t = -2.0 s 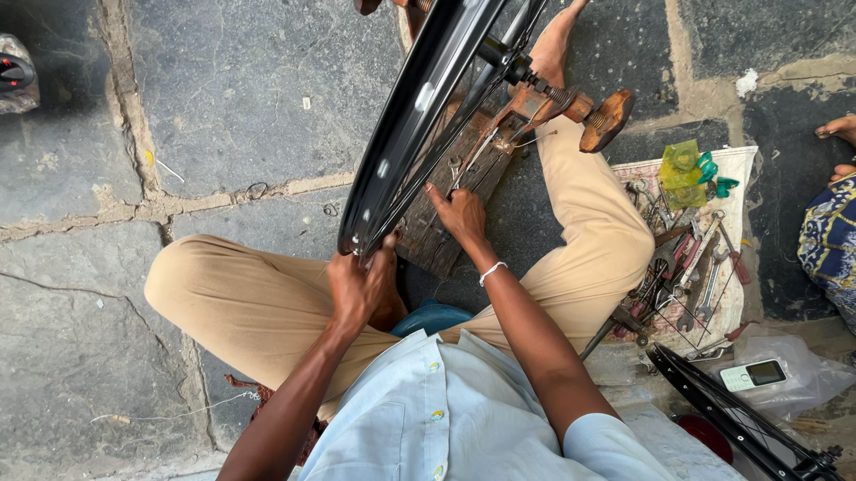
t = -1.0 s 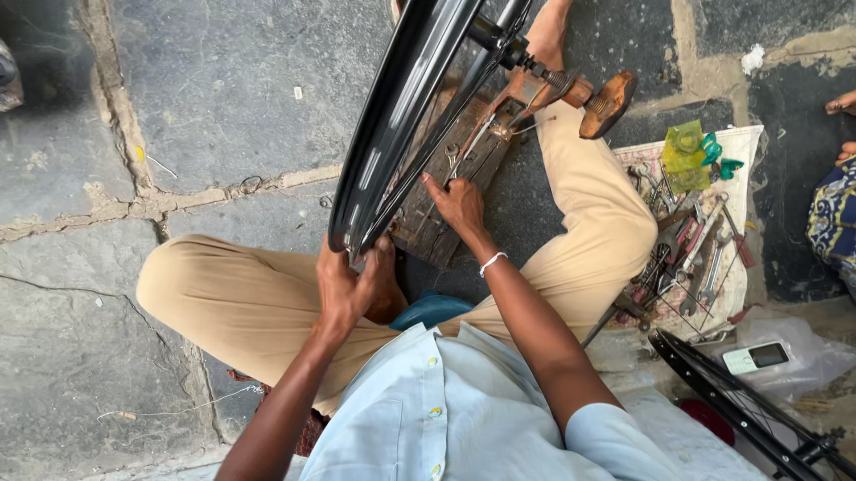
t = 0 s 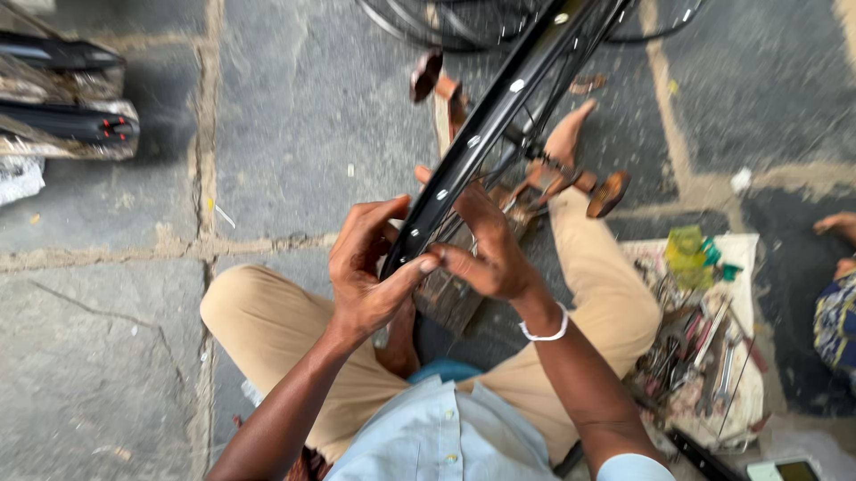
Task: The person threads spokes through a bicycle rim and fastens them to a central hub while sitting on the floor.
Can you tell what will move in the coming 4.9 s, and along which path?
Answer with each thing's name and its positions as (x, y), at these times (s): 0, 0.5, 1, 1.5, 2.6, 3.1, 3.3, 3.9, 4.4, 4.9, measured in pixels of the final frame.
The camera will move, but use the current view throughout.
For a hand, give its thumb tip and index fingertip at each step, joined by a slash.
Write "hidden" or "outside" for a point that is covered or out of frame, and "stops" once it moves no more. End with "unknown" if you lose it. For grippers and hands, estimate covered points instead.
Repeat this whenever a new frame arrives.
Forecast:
black spoked bicycle wheel: (498, 120) (530, 96) (519, 96) (525, 87) (473, 159) (468, 162) (469, 159) (490, 162) (487, 163) (483, 164)
left hand: (432, 259)/(404, 201) (452, 251)/(437, 182) (445, 248)/(419, 184) (447, 253)/(420, 192) (334, 260)/(356, 261) (413, 292)/(411, 288) (414, 286)/(411, 276) (416, 233)/(414, 234) (421, 232)/(415, 236) (426, 229)/(418, 238)
right hand: (437, 243)/(432, 189) (430, 246)/(460, 207) (416, 223)/(447, 205) (443, 227)/(429, 168) (466, 264)/(482, 279) (452, 251)/(474, 276) stops

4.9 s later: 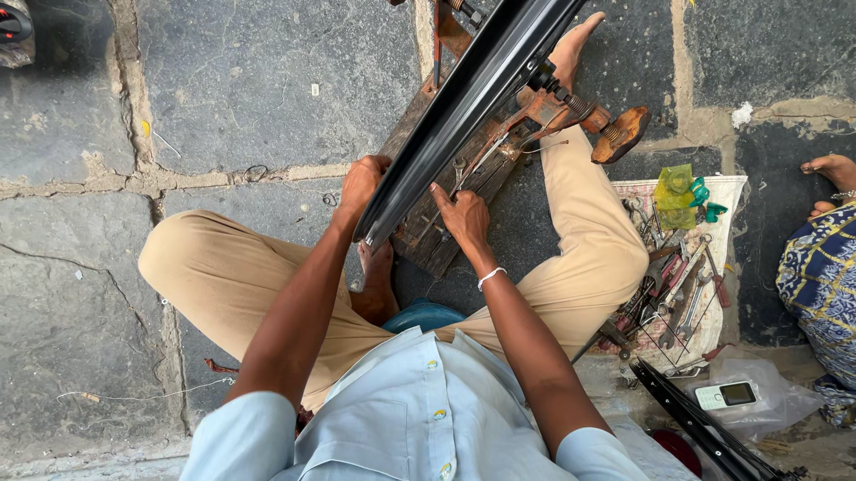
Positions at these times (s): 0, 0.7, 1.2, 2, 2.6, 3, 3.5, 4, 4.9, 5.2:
black spoked bicycle wheel: (468, 87) (467, 88) (500, 83) (456, 82) (519, 55) (573, 13) outside outside (583, 7) (589, 1)
left hand: (400, 167)/(391, 177) (391, 245)/(382, 232) (469, 182)/(421, 99) (385, 242)/(370, 224) (420, 238)/(381, 167) (437, 233)/(406, 159) (428, 237)/(390, 154) (403, 191)/(404, 121) (413, 183)/(420, 187) (417, 187)/(416, 180)
right hand: (431, 190)/(456, 214) (431, 189)/(458, 216) (433, 189)/(456, 211) (435, 191)/(461, 216) (437, 216)/(423, 158) (404, 186)/(422, 123) (431, 178)/(438, 161) (444, 179)/(469, 126) (448, 200)/(438, 157) (453, 148)/(459, 98)

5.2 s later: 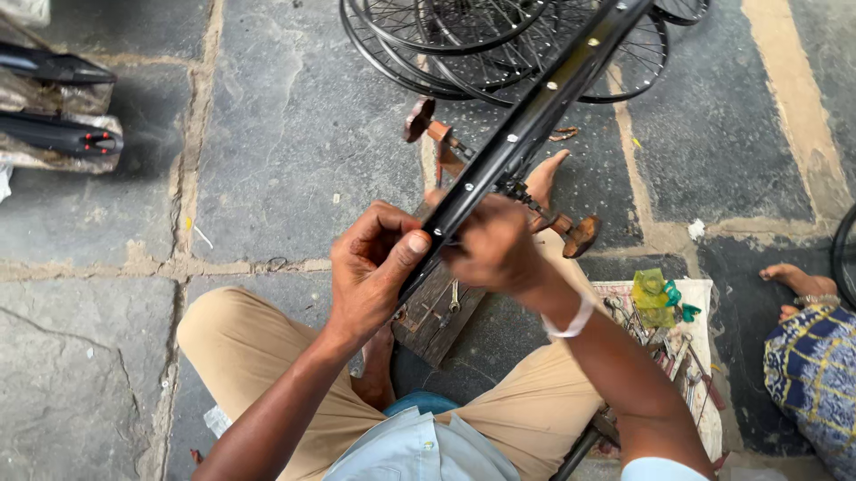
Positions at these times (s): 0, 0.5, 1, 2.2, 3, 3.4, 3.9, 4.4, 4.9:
black spoked bicycle wheel: (519, 136) (523, 134) (515, 148) (468, 200) (476, 207) (481, 216) (479, 211) (475, 209) (470, 198)
small round metal spoke key: hidden hidden hidden hidden (464, 300) (416, 332) (396, 325) (393, 326) (403, 330)
left hand: (422, 238)/(421, 239) (426, 235)/(431, 228) (429, 224)/(437, 238) (313, 285)/(333, 289) (411, 265)/(408, 265) stops
right hand: (446, 221)/(449, 187) (477, 219)/(463, 205) (451, 241)/(473, 203) (451, 300)/(461, 315) (457, 305)/(462, 307) (408, 335)/(418, 334) (371, 329)/(395, 323) (374, 320)/(396, 327) (385, 325)/(404, 332)

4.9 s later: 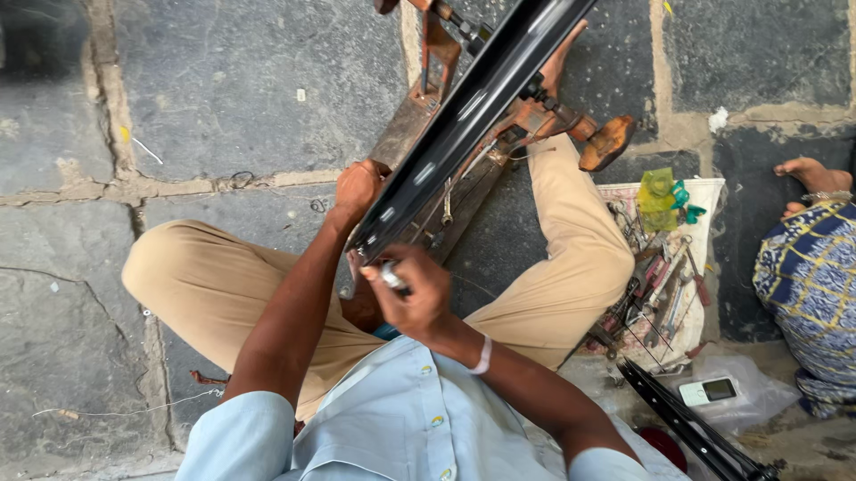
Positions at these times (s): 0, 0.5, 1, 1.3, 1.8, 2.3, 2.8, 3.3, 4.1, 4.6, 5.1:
black spoked bicycle wheel: (475, 100) (507, 88) (554, 44) (581, 46) (598, 47) (576, 57) (576, 31) (589, 14) (589, 20) (586, 27) (575, 36)
left hand: (394, 172)/(387, 174) (338, 211)/(346, 175) (434, 262)/(415, 194) (451, 259)/(429, 167) (398, 215)/(422, 175) (285, 195)/(389, 161) (301, 189)/(390, 173) (407, 189)/(403, 188) (417, 199)/(422, 161) (410, 197)/(406, 145) (407, 189)/(405, 157)
right hand: (370, 272)/(393, 279) (419, 234)/(426, 212) (415, 223)/(414, 193) (416, 224)/(456, 190) (491, 189)/(457, 107) (440, 173)/(480, 129) (506, 157)/(514, 120) (443, 188)/(479, 133) (458, 179)/(410, 147) (430, 205)/(457, 177) (455, 161)/(429, 149)

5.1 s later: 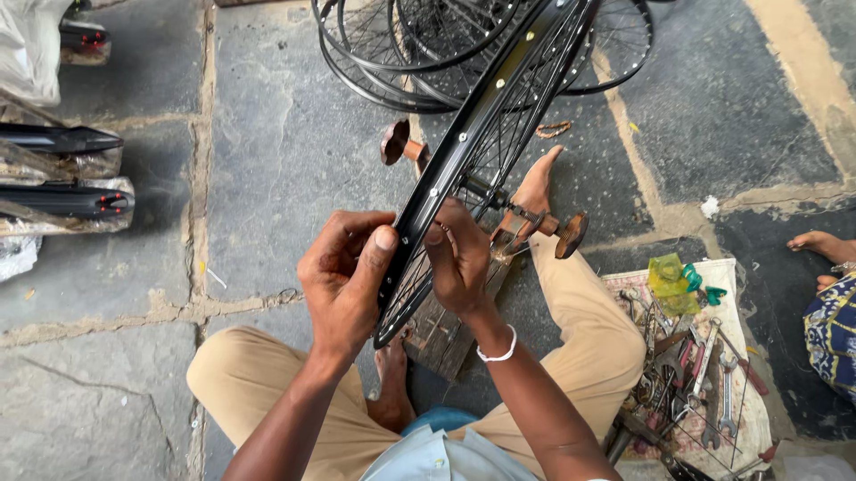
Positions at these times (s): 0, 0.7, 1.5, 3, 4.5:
black spoked bicycle wheel: (481, 147) (483, 146) (459, 194) (472, 212) (445, 215)
small round metal spoke key: hidden hidden (492, 295) (440, 299) (440, 302)
left hand: (387, 235)/(389, 222) (407, 238)/(392, 228) (357, 260)/(356, 251) (414, 270)/(410, 268) (387, 332)/(373, 318)
right hand: (426, 227)/(414, 225) (415, 242)/(418, 215) (487, 314)/(492, 303) (438, 304)/(442, 298) (437, 306)/(440, 301)

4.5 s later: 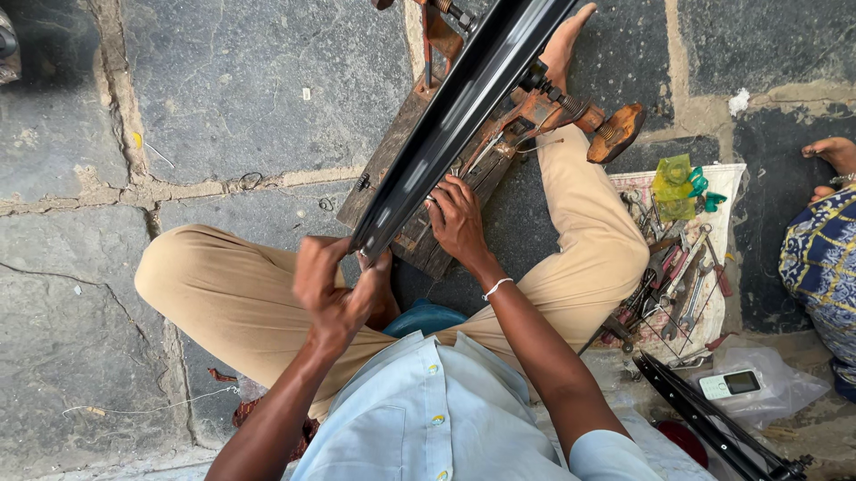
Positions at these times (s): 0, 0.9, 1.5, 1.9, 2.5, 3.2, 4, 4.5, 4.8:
black spoked bicycle wheel: (461, 100) (454, 92) (501, 62) (559, 20) (531, 3) (543, 17) (541, 50) (539, 75) (511, 57)
small round metal spoke key: (432, 198) (430, 190) hidden hidden hidden hidden hidden hidden (393, 215)
left hand: (380, 254)/(362, 237) (386, 242)/(375, 233) (405, 257)/(348, 178) (440, 226)/(380, 143) (442, 220)/(374, 121) (443, 239)/(405, 165) (443, 246)/(418, 139) (425, 248)/(385, 177) (426, 238)/(386, 184)
right hand: (429, 203)/(431, 195) (427, 199)/(429, 188) (395, 224)/(388, 206) (388, 207)/(445, 161) (450, 121)/(455, 101) (432, 199)/(398, 140) (438, 200)/(463, 150) (427, 235)/(404, 148) (405, 188)/(408, 172)

